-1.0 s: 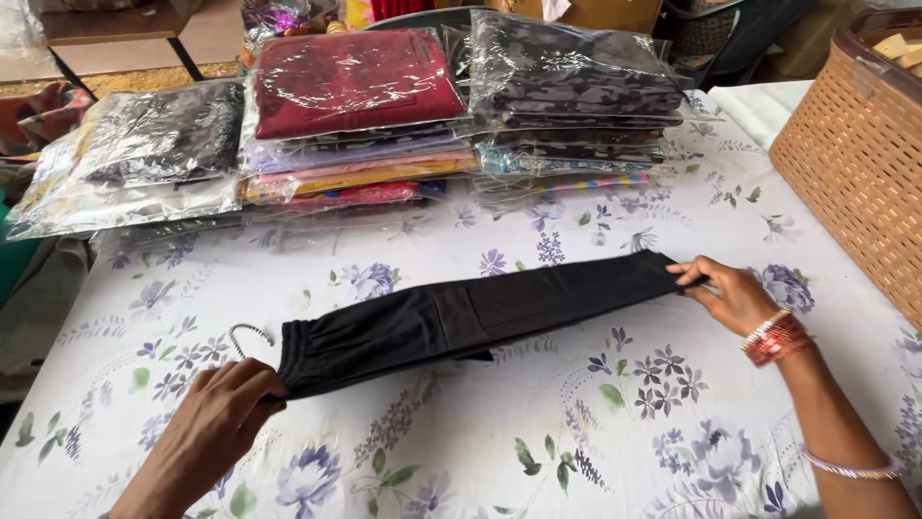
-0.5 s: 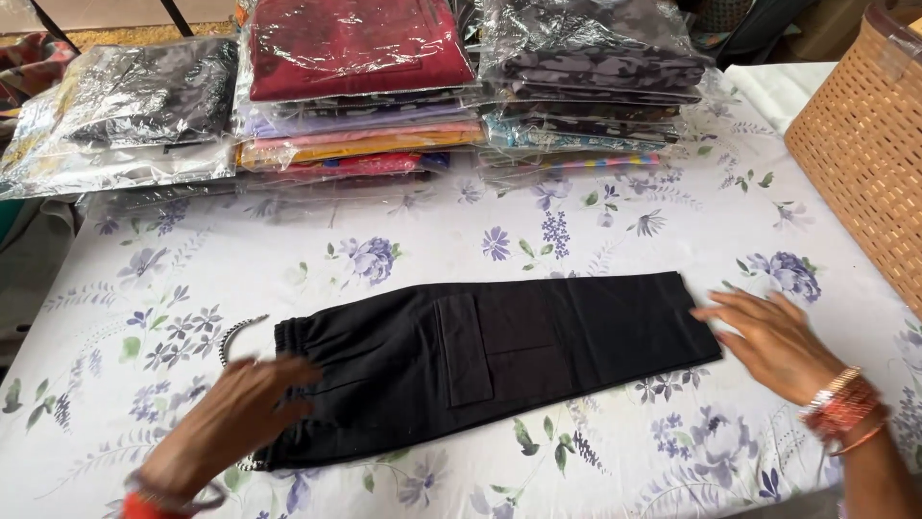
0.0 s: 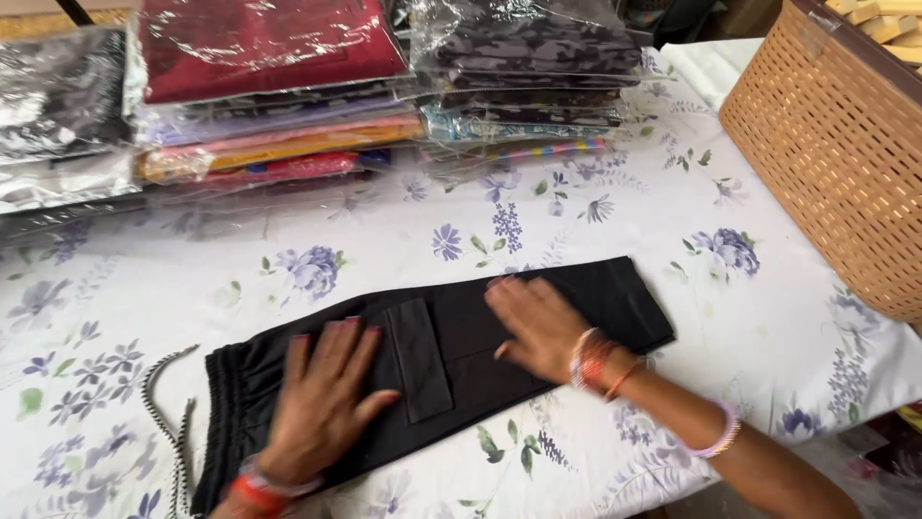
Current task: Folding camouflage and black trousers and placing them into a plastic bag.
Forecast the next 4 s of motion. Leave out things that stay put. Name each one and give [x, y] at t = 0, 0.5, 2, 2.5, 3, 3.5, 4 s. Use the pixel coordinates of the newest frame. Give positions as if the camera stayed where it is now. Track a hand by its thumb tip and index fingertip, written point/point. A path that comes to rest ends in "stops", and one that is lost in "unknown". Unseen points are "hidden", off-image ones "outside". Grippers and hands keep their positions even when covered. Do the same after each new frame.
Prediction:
black cargo trousers with drawstring: [425, 363] [425, 363] [446, 360] [426, 372] [417, 382] [419, 378] [375, 378]
left hand: [390, 394]/[369, 332] [343, 384]/[310, 320] [422, 396]/[404, 340] [409, 385]/[396, 340] [398, 379]/[385, 337] [396, 376]/[389, 340] [462, 334]/[457, 296]
right hand: [506, 352]/[500, 294] [570, 294]/[587, 249] [640, 288]/[646, 290] [588, 263]/[576, 251] [519, 292]/[514, 284] [520, 368]/[507, 308] [498, 345]/[486, 298]

